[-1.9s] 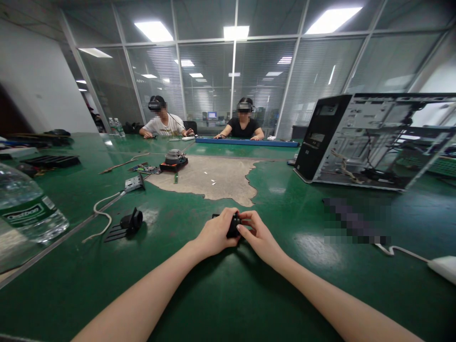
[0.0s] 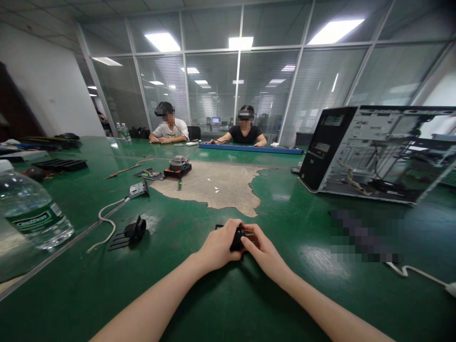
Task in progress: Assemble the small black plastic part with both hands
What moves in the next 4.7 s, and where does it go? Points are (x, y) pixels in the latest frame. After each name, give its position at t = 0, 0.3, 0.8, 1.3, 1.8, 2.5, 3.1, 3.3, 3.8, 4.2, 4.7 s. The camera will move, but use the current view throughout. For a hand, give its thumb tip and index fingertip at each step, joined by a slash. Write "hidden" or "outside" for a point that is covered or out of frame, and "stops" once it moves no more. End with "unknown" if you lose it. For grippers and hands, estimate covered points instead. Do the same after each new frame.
thin black plastic clip piece: (243, 237) (243, 236) (242, 237) (244, 237) (245, 239) (245, 239) (246, 239) (246, 239) (252, 243) (245, 239) (245, 239)
right hand: (243, 238)/(241, 230) (244, 237)/(242, 232) (244, 238)/(244, 233) (245, 238)/(244, 234) (244, 244)/(245, 236) (244, 239)/(245, 232) (244, 241)/(245, 231) (244, 244)/(246, 236) (253, 236)/(254, 228) (243, 240)/(244, 234) (246, 240)/(245, 235)

